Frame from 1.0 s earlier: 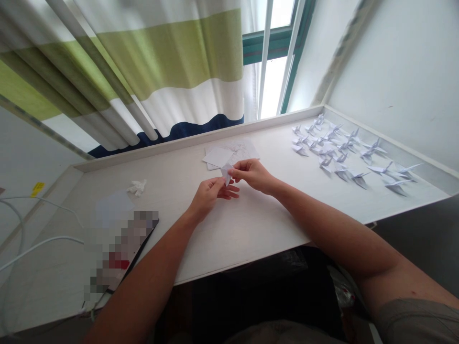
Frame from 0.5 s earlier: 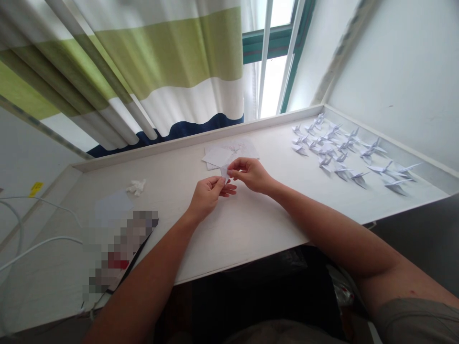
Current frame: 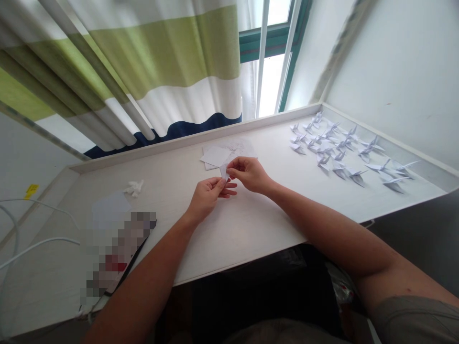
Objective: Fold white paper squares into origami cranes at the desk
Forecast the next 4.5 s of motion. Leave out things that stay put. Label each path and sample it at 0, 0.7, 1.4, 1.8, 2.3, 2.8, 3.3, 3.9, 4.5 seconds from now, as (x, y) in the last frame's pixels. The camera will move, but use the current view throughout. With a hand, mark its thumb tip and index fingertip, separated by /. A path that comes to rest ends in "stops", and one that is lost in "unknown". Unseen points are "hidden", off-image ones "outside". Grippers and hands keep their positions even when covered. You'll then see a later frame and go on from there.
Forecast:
partly folded white origami paper: (224, 172) (222, 170) (221, 172) (231, 171) (221, 170) (219, 181) stops
left hand: (231, 177)/(233, 183) (229, 175)/(229, 182) (227, 174)/(228, 183) (237, 180)/(235, 186) (226, 172)/(228, 182) (222, 171)/(220, 186) (221, 177)/(221, 186) (221, 176)/(221, 174) (220, 174)/(219, 176)
right hand: (227, 172)/(228, 173) (220, 172)/(228, 181) (220, 173)/(222, 182) (219, 175)/(226, 183) (221, 173)/(219, 164) (220, 179)/(220, 180) (224, 180)/(221, 172) (222, 175)/(223, 175) (221, 177)/(222, 176)

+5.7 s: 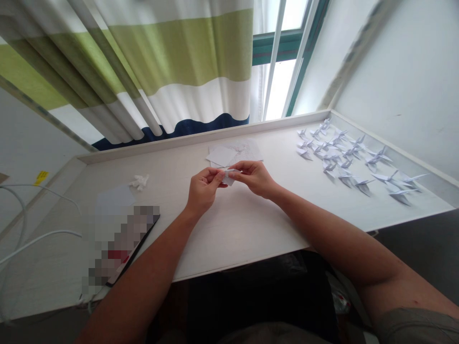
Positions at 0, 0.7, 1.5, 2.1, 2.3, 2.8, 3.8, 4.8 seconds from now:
left hand: (229, 171)/(225, 175) (231, 173)/(227, 174) (233, 175)/(229, 175) (229, 173)/(227, 177) (229, 173)/(227, 177) (234, 182)/(232, 176) (225, 176)/(223, 182) (222, 188)/(223, 191)
right hand: (227, 175)/(227, 173) (226, 174)/(228, 174) (228, 174)/(229, 176) (228, 174)/(226, 176) (227, 181)/(224, 174) (229, 170)/(231, 177) (231, 191)/(228, 187) (235, 191)/(231, 192)

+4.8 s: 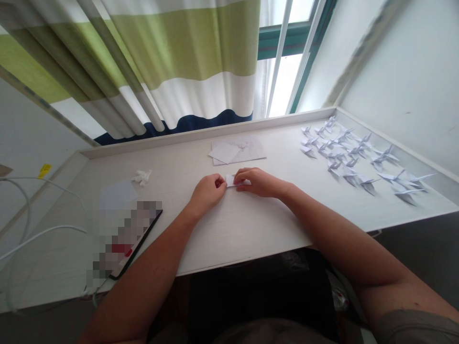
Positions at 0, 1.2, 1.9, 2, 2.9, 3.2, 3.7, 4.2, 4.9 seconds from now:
left hand: (225, 184)/(225, 188) (228, 182)/(232, 186) (233, 175)/(233, 175) (232, 176)/(233, 175) (233, 172)/(230, 168) (232, 173)/(231, 170) (229, 176)/(231, 181) (230, 182)/(230, 178) (237, 176)/(234, 176)
right hand: (237, 188)/(234, 189) (236, 184)/(236, 187) (235, 179)/(236, 182) (234, 179)/(237, 181) (234, 174)/(229, 170) (235, 173)/(232, 174) (234, 173)/(233, 177) (235, 179)/(238, 182) (231, 173)/(234, 176)

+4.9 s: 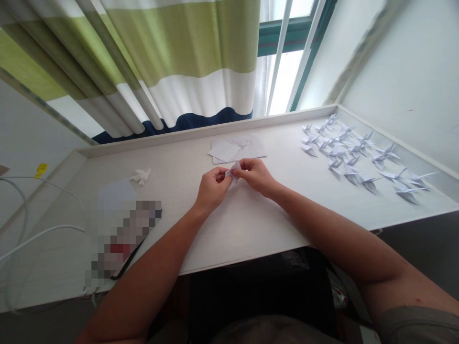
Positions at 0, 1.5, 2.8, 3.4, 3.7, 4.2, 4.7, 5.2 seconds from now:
left hand: (237, 174)/(234, 174) (235, 164)/(235, 171) (239, 172)/(235, 176) (237, 170)/(237, 175) (238, 172)/(237, 175) (238, 170)/(237, 174) (229, 170)/(233, 175) (233, 170)/(233, 177)
right hand: (231, 172)/(234, 175) (229, 166)/(236, 170) (238, 157)/(236, 162) (230, 166)/(235, 175) (231, 164)/(236, 175) (232, 164)/(237, 174) (234, 166)/(232, 161) (233, 183)/(229, 183)

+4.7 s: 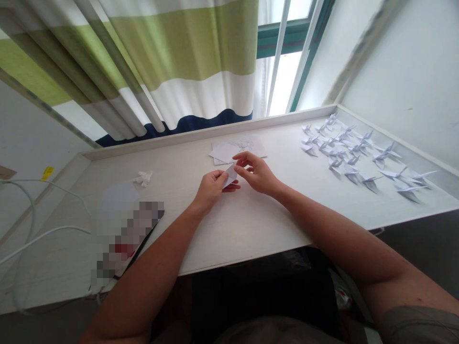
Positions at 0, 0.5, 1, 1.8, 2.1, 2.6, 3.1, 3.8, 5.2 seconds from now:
left hand: (230, 171)/(234, 176) (233, 171)/(233, 178) (238, 177)/(237, 182) (239, 177)/(236, 181) (238, 176)/(237, 178) (237, 174)/(237, 178) (243, 177)/(241, 180) stops
right hand: (235, 167)/(232, 162) (234, 184)/(230, 184) (233, 184)/(234, 184) (233, 179)/(237, 179) (233, 177)/(234, 166) (233, 173)/(235, 177) (232, 173)/(238, 179) (234, 166)/(241, 178) (233, 168)/(236, 178)

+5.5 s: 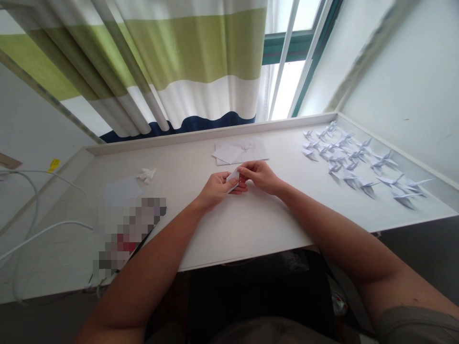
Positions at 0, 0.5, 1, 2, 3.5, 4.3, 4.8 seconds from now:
right hand: (236, 169)/(238, 178) (241, 159)/(241, 171) (236, 169)/(238, 177) (238, 172)/(238, 176) (236, 168)/(240, 174) (234, 169)/(242, 178) (236, 166)/(242, 176)

